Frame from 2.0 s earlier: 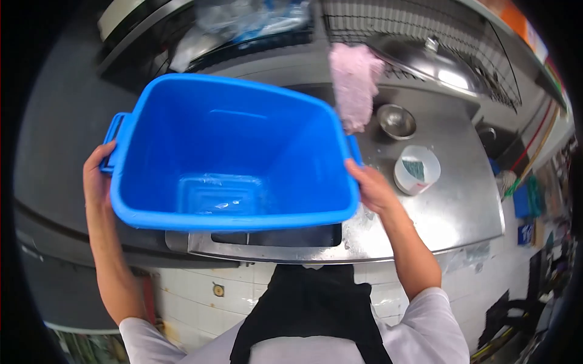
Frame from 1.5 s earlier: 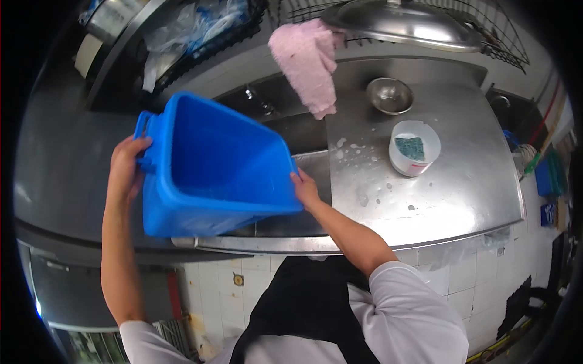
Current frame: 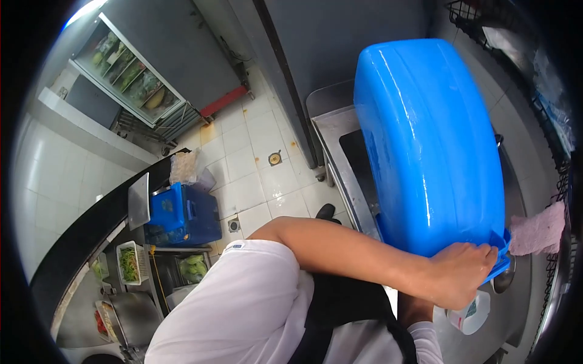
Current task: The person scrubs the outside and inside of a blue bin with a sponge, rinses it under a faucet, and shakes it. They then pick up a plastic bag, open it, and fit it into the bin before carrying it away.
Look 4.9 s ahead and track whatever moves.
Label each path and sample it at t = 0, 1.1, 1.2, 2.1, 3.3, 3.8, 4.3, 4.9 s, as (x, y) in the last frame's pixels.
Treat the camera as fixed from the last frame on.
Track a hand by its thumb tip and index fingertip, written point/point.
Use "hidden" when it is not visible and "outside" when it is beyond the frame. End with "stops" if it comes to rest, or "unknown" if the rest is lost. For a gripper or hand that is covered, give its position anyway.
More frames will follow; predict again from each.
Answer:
blue plastic bin: (430, 150) (403, 143) (407, 143) (379, 176) (317, 275) (344, 312) (357, 317) (362, 333)
left hand: (467, 282)/(487, 247) (420, 259)/(441, 208) (423, 264)/(442, 208) (285, 147)/(319, 108) (266, 204)/(279, 199) (338, 287)/(342, 280) (336, 285)/(334, 279) (335, 295)/(337, 286)
right hand: (424, 226)/(422, 221) (427, 196)/(420, 192) (435, 195)/(427, 192) (424, 244)/(431, 247) (341, 338)/(345, 331) (344, 342)/(349, 343) (353, 337)/(357, 341) (365, 352)/(366, 355)

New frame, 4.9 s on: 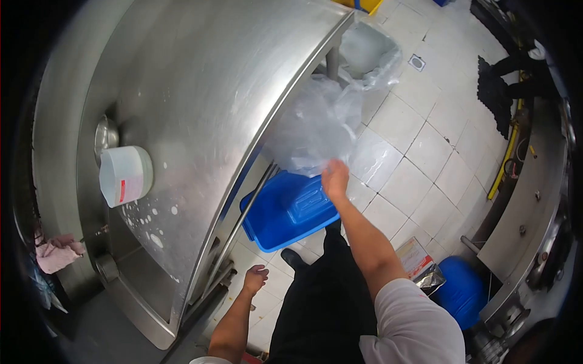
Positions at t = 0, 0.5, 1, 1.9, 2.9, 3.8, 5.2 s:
blue plastic bin: (288, 209) (277, 220) (285, 228) (302, 279) stops
large clear plastic bag: (314, 127) (304, 221) (324, 247) outside outside outside outside
left hand: (268, 269)/(264, 265) (269, 248)/(261, 240) (269, 236)/(265, 238) (284, 344)/(291, 332) outside outside/(207, 363) (133, 264)/(139, 256)
right hand: (323, 170)/(329, 162) (310, 290)/(311, 287) (335, 351)/(339, 348) (290, 329)/(289, 324) (342, 264)/(348, 246) outside (507, 332)/(508, 321)

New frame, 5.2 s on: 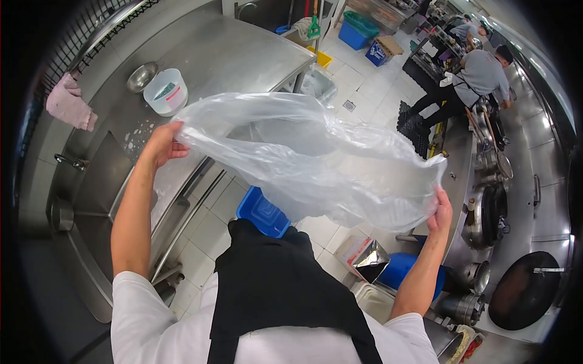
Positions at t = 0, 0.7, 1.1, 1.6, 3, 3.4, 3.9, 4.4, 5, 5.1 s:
large clear plastic bag: (310, 164) (300, 151) (304, 153) (310, 157) (319, 163) (355, 113) (330, 138) (315, 142) (301, 166) (294, 168)
left hand: (176, 118)/(179, 120) (152, 98)/(146, 98) (162, 95)/(159, 95) (145, 92)/(144, 90) (130, 97)/(135, 92) (114, 87)/(123, 69) (110, 96)/(126, 76) (104, 115)/(111, 98) (321, 17)/(347, 50) (339, 71)/(368, 102)
right hand: (443, 185)/(438, 180) (460, 185)/(457, 184) (464, 174)/(460, 175) (469, 176)/(466, 172) (465, 188)/(463, 177) (491, 192)/(493, 179) (490, 196)/(490, 178) (482, 202)/(482, 193) (374, 81)/(357, 57) (343, 65)/(331, 44)

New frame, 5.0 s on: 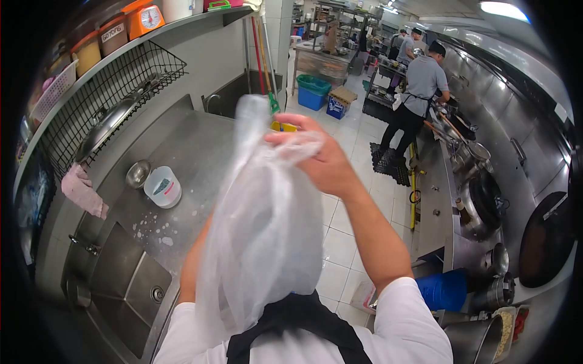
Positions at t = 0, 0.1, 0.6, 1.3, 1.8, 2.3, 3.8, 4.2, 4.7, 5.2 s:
large clear plastic bag: (264, 223) (262, 226) (236, 252) (216, 278) (209, 314) (174, 330) (213, 292) (246, 286) (271, 274) (265, 266)
left hand: (247, 124)/(275, 135) (270, 155)/(300, 166) (228, 196)/(231, 208) (183, 276)/(183, 284) (129, 328)/(141, 335) (57, 290)/(64, 300) (146, 272)/(151, 264) (214, 277)/(219, 280) (254, 268)/(254, 262) (260, 275)/(255, 272)
right hand: (292, 153)/(278, 141) (274, 148)/(263, 136) (270, 239)/(265, 237) (264, 243)/(266, 232) (243, 237)/(249, 236) (264, 304)/(266, 311) (277, 256)/(277, 239) (307, 283)/(311, 279) (318, 287)/(321, 285) (278, 262)/(281, 263)

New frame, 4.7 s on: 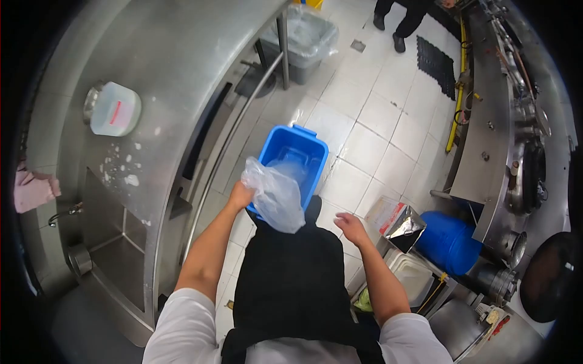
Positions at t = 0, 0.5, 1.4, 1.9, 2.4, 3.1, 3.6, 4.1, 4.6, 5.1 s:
blue plastic bin: (291, 168) (291, 168) (291, 168) (291, 168) (291, 168) (291, 168) (291, 168) (291, 168) (291, 168) (295, 155)
large clear plastic bag: (275, 193) (269, 182) (277, 185) (290, 164) (283, 185) (287, 179) (294, 160) (284, 187) (284, 186) (294, 161)
left hand: (253, 185)/(253, 176) (260, 197)/(255, 189) (236, 187)/(242, 189) (225, 217)/(209, 212) (241, 188)/(231, 184) (250, 182)/(242, 176) (266, 115)/(262, 99) (255, 153)/(256, 158) (239, 165)/(246, 170) (254, 138)/(248, 145)
right hand: (335, 218)/(338, 213) (286, 176)/(291, 174) (311, 179)/(310, 172) (323, 154)/(328, 139) (315, 222)/(317, 214) (345, 198)/(351, 190) (352, 148)/(363, 138) (336, 188)/(333, 191) (307, 195)/(319, 188) (321, 162)/(328, 154)

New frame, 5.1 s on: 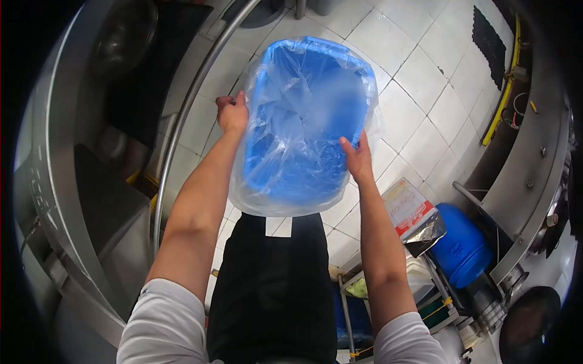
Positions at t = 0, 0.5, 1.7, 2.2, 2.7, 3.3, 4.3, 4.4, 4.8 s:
large clear plastic bag: (302, 129) (304, 133) (301, 146) (303, 134) (316, 127) (313, 134) (312, 134) (307, 143) (294, 142)
left hand: (239, 90)/(231, 99) (218, 165)/(212, 162) (207, 177)/(215, 176) (243, 197)/(231, 179) (272, 190)/(268, 187) (237, 200)/(242, 195) (292, 200)/(293, 201) (282, 197)/(287, 199) (267, 200)/(271, 199)
right hand: (347, 141)/(358, 128) (367, 178)/(366, 182) (363, 233)/(362, 229) (338, 214)/(341, 211) (299, 210)/(300, 205) (345, 207)/(347, 204) (309, 222)/(314, 224) (308, 224)/(312, 222) (283, 195)/(287, 190)

